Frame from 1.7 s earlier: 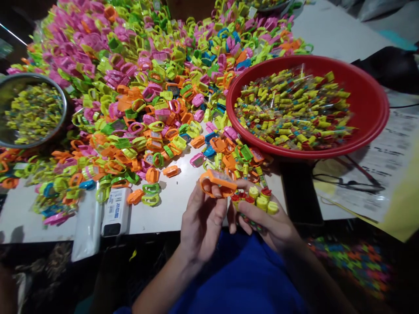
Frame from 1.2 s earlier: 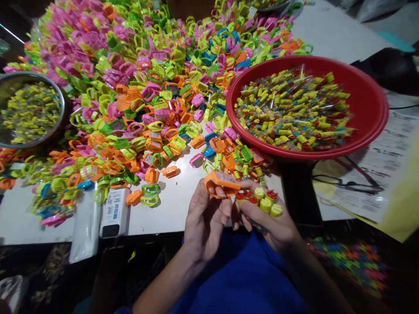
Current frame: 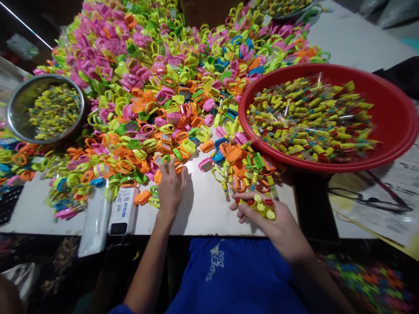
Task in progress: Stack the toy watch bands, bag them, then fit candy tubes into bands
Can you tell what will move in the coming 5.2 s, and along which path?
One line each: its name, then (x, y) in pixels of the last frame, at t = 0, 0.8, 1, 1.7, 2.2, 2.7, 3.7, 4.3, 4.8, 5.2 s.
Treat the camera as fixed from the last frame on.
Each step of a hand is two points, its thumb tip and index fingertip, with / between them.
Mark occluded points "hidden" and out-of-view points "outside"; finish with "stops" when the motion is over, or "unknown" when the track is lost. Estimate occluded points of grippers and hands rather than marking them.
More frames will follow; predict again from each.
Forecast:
orange toy watch band: (178, 169) (224, 186) (227, 185) (236, 185) (232, 185) stops
orange toy watch band: (207, 146) (207, 146) (207, 146) (207, 146) hidden hidden (230, 191) (221, 188) (230, 189) (231, 188)
yellow toy watch band: hidden hidden hidden hidden hidden (187, 136) (204, 187) (205, 191) (215, 199) (216, 200)
bunch of yellow and red candy tubes: (263, 206) (274, 209) (276, 209) (270, 202) (276, 213) (282, 226) (274, 218) (265, 209) (278, 210) (263, 205)
left hand: (184, 169)/(176, 160) (225, 205)/(239, 196) (228, 207)/(244, 197) (232, 202)/(245, 191) (209, 139)/(214, 125) (195, 140)/(198, 138) (224, 191)/(224, 177) (224, 198)/(224, 195) (224, 197)/(235, 199) (222, 197)/(233, 197)
right hand: (238, 201)/(232, 198) (241, 202)/(233, 190) (245, 201)/(236, 190) (246, 195)/(244, 189) unknown

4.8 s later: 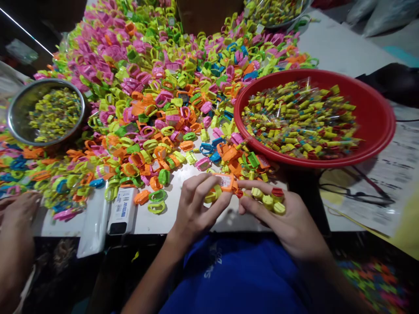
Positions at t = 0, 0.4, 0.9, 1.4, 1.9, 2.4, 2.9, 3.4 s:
orange toy watch band: (226, 183) (227, 183) (202, 182) stops
yellow toy watch band: (212, 194) (213, 195) (191, 169) (206, 175) (224, 201) (221, 246) (222, 245) (223, 201)
bunch of yellow and red candy tubes: (270, 201) (256, 198) (256, 177) (253, 196) (262, 199) (295, 206) (269, 206) (269, 213)
left hand: (221, 192)/(231, 193) (219, 192)/(229, 191) (201, 177)/(205, 158) (201, 178)/(193, 166) (224, 195)/(230, 176) (223, 228)/(223, 219) (221, 265)/(221, 256) (217, 216)/(226, 209)
right hand: (238, 194)/(232, 184) (232, 191)/(230, 184) (239, 168)/(239, 160) (227, 191)/(220, 188) (231, 190)/(223, 184) (264, 190)/(261, 185) (240, 194)/(238, 190) (238, 204)/(233, 193)

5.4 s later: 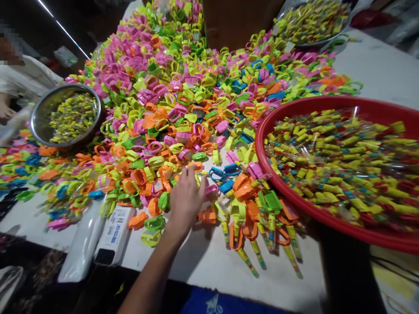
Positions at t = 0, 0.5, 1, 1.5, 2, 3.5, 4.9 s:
yellow toy watch band: hidden (198, 168) (206, 181) (221, 204) (253, 253) (237, 212) (237, 212)
green toy watch band: (155, 224) (155, 224) (155, 224) (155, 224) (155, 224) (155, 228) (244, 262)
bunch of yellow and red candy tubes: hidden hidden (295, 310) (291, 280) outside (302, 251) outside
left hand: (204, 176)/(197, 169) (201, 171)/(204, 158) (219, 154)/(219, 148) (225, 163)/(231, 149) (240, 277)/(226, 236) (160, 235)/(154, 216) (226, 271)/(243, 262)

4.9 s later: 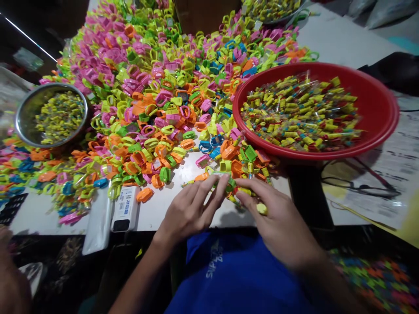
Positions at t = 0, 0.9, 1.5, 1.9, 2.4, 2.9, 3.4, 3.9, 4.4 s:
green toy watch band: (228, 184) (220, 185) (244, 151) (249, 154) stops
lime-yellow toy watch band: hidden (212, 204) (191, 182) (205, 178) (219, 190) (211, 187) (225, 189) (231, 188) (221, 171)
bunch of yellow and red candy tubes: (260, 208) (262, 199) (268, 177) (237, 195) (240, 196) (243, 189) (240, 196) (242, 192) hidden
left hand: (217, 195)/(225, 178) (218, 190)/(224, 175) (183, 168)/(194, 165) (207, 176)/(203, 162) (229, 202)/(212, 169) (225, 196)/(199, 171) (222, 194)/(225, 174) (218, 191)/(232, 174) (211, 176)/(213, 160)
right hand: (237, 190)/(230, 185) (232, 187)/(225, 181) (243, 164)/(244, 147) (226, 196)/(222, 193) (238, 190)/(224, 191) (245, 185)/(231, 183) (237, 193)/(231, 186) (235, 190)/(232, 183) (234, 172)/(226, 168)

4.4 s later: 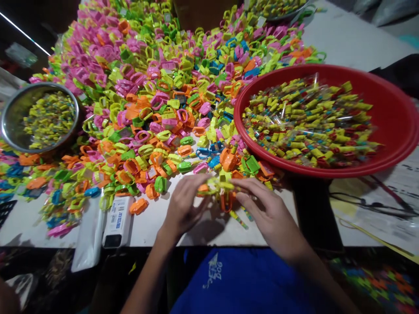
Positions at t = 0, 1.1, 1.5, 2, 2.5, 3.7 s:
bunch of yellow and red candy tubes: hidden hidden (327, 116) (286, 136) (332, 88) (264, 135)
left hand: (210, 191)/(212, 175) (214, 217)/(224, 204) (233, 243)/(247, 237) (240, 242)/(255, 239) (249, 233)/(255, 238) (248, 244)/(256, 239)
right hand: (235, 191)/(226, 183) (267, 142)/(261, 146) (308, 113)/(301, 124) (268, 138)/(281, 134) (311, 90)/(323, 92) (266, 140)/(253, 136)

